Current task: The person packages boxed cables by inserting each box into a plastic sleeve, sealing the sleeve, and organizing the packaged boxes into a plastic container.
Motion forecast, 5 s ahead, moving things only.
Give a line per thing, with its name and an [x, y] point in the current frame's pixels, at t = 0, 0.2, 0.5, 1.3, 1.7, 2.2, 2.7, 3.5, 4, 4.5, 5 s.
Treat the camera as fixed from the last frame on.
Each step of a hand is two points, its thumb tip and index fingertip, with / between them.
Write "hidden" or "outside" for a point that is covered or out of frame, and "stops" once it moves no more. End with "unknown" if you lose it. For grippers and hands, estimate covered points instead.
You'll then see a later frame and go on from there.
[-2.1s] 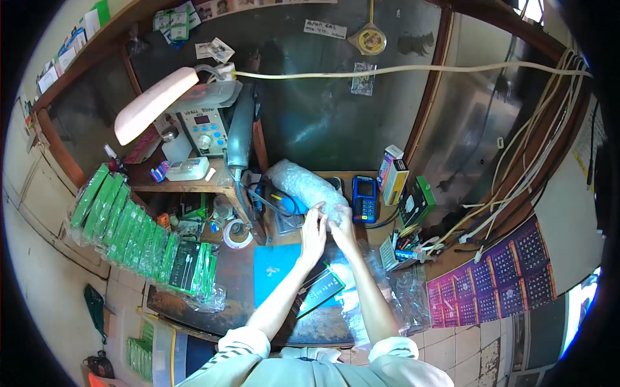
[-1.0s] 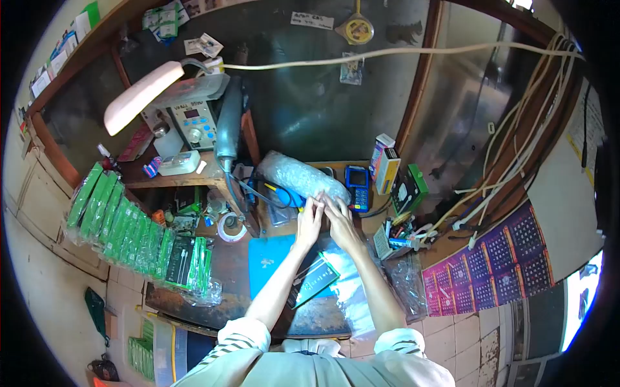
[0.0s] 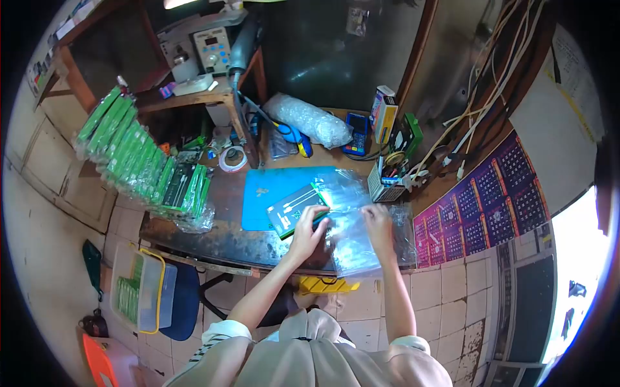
black and green cable box: [295, 210] [295, 210] [295, 210] [295, 210] [295, 210] [295, 210] [295, 210] [295, 210] [290, 215] [298, 215] [337, 143]
clear plastic sleeve: [351, 223] [349, 223] [327, 196] [237, 214] [244, 223] [248, 230] [247, 251] [262, 240] [233, 217] [238, 212] [241, 210]
left hand: [327, 220]/[326, 210] [324, 215]/[324, 205] [295, 203]/[309, 185] [238, 224]/[232, 232] [241, 241]/[231, 231] [233, 234]/[228, 228] [232, 238]/[227, 235] [257, 266]/[248, 262] [227, 225]/[226, 219] [229, 216]/[227, 210] [234, 212]/[232, 205]
right hand: [365, 212]/[366, 211] [366, 190]/[369, 189] [345, 178]/[352, 183] [235, 243]/[246, 231] [262, 245]/[258, 240] [269, 253]/[267, 245] [272, 244]/[268, 239] [277, 218]/[273, 214] [311, 229]/[291, 192] [311, 222]/[299, 193] [344, 153]/[334, 149]

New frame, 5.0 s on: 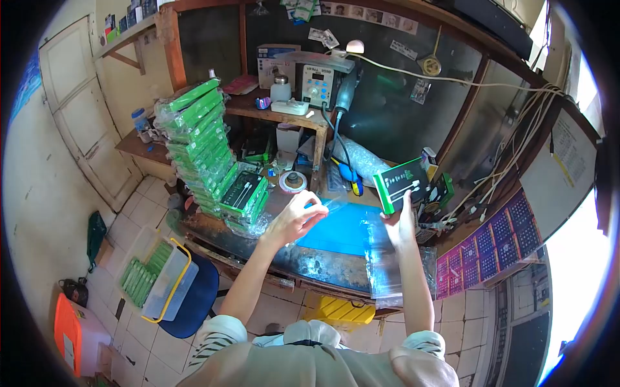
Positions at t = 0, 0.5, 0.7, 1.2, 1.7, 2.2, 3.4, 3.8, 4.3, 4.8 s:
black and green cable box: [402, 185] [394, 176] [375, 179] [369, 199] [365, 204] [362, 203] [351, 188] [339, 205] [334, 217] [329, 221]
clear plastic sleeve: [330, 219] [336, 225] [331, 226] [319, 236] [315, 238] [320, 238] [335, 229] [330, 234] [331, 230] [327, 229]
left hand: [322, 220]/[326, 212] [328, 224]/[334, 220] [323, 224]/[330, 220] [316, 226]/[316, 220] [308, 226]/[313, 221] [310, 229]/[315, 226] [330, 218]/[314, 185] [325, 221]/[310, 165] [322, 218]/[323, 191] [321, 210]/[317, 204]
right hand: [407, 192]/[397, 189] [367, 199]/[376, 180] [356, 206]/[361, 191] [358, 228]/[364, 208] [358, 233]/[359, 215] [357, 233]/[361, 213] [348, 230]/[364, 196] [350, 226]/[378, 177] [350, 220]/[361, 193] [349, 211]/[353, 205]

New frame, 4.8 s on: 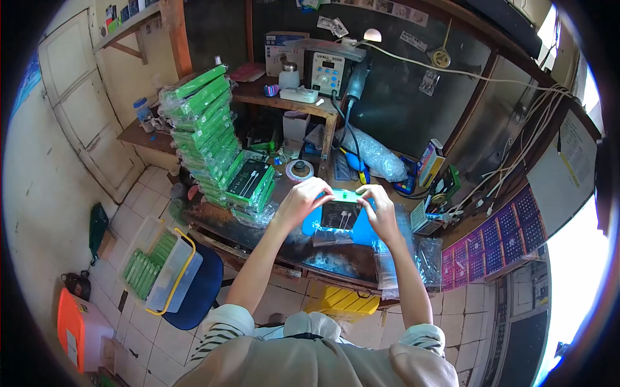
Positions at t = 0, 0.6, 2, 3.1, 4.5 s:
black and green cable box: [340, 211] [337, 226] [348, 228] [337, 225] [277, 236]
clear plastic sleeve: [338, 219] [338, 209] [357, 190] [340, 214] [277, 236]
left hand: [332, 199]/[328, 193] [336, 206]/[327, 176] [343, 185]/[342, 188] [322, 202]/[317, 197] [275, 251]/[267, 249]
right hand: [360, 200]/[364, 194] [359, 191]/[362, 188] [379, 183]/[378, 187] [367, 193]/[375, 187] [301, 230]/[299, 242]

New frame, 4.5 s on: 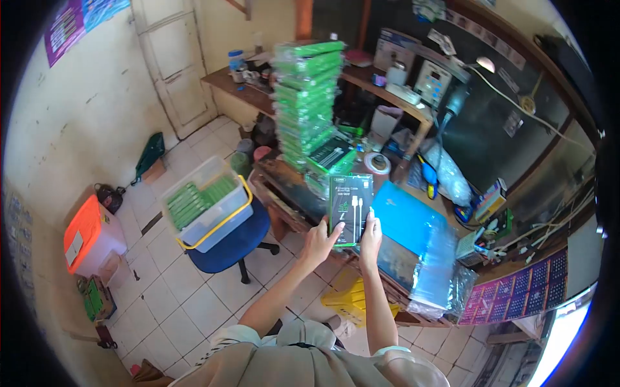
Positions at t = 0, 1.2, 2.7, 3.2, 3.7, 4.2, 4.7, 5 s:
black and green cable box: [350, 210] [182, 208] [180, 217] hidden hidden hidden hidden hidden
clear plastic sleeve: [350, 210] [182, 208] [180, 217] hidden hidden hidden hidden hidden
black and green cable box: [330, 153] [330, 153] [330, 153] [330, 153] [341, 161] [356, 181] [386, 225] [407, 234]
crinkled clear plastic wrapper: hidden hidden hidden [327, 153] [339, 158] [350, 168] [377, 193] [379, 195]
left hand: [342, 223]/[332, 220] [177, 222]/[172, 220] [208, 193]/[206, 191] [310, 173]/[303, 160] [324, 173]/[317, 165] [347, 159]/[334, 146] [364, 173]/[348, 156] [351, 162]/[336, 150]
right hand: [371, 214]/[364, 225] [203, 204]/[197, 197] [229, 188]/[229, 181] [339, 175]/[346, 172] [345, 177]/[358, 170] [366, 197]/[380, 193] [387, 232]/[394, 231] [420, 239]/[422, 237]

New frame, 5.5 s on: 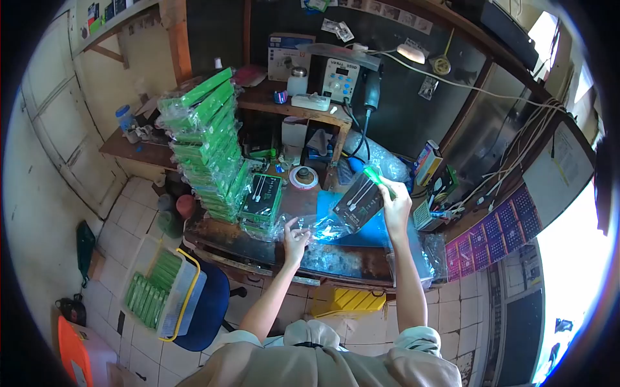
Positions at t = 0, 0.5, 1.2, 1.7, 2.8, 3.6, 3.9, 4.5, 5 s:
black and green cable box: [360, 200] [347, 208] [344, 214] stops
crinkled clear plastic wrapper: [339, 220] [357, 202] [414, 208] [371, 238] [393, 231] [402, 177] [398, 164] [395, 159] [393, 161]
left hand: [309, 232]/[296, 218] [310, 234]/[297, 222] [331, 204]/[325, 191] [355, 248]/[360, 238] [388, 230]/[382, 221] [399, 171]/[398, 165] [398, 165]/[395, 164] [391, 163]/[388, 164] [389, 162]/[388, 161]
right hand: [383, 187]/[385, 181] [392, 175]/[386, 179] [440, 216]/[433, 216] [366, 250]/[383, 237] [394, 241]/[397, 226] [404, 184]/[406, 174] [398, 168]/[405, 167] [394, 169]/[391, 159] [390, 171]/[391, 161]

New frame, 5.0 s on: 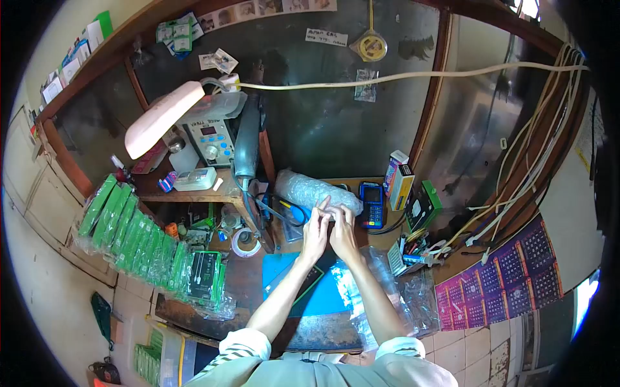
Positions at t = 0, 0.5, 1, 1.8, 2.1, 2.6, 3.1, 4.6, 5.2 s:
clear plastic sleeve: hidden [365, 298] [374, 301] [372, 317] [330, 319] [272, 369] [264, 360] [233, 377] [232, 379]
left hand: [326, 215]/[325, 213] [342, 224]/[341, 213] [371, 322]/[369, 308] [348, 326]/[360, 307] [290, 314]/[304, 301] [270, 337]/[275, 326] [248, 352]/[253, 340] [235, 375]/[224, 368] [233, 369]/[226, 368]
right hand: [334, 222]/[332, 209] [375, 250]/[369, 240] [373, 327]/[385, 316] [384, 290]/[385, 288] [301, 347]/[291, 341] [284, 358]/[285, 348] [283, 329]/[283, 322] [259, 364]/[259, 362] [253, 370]/[249, 364]

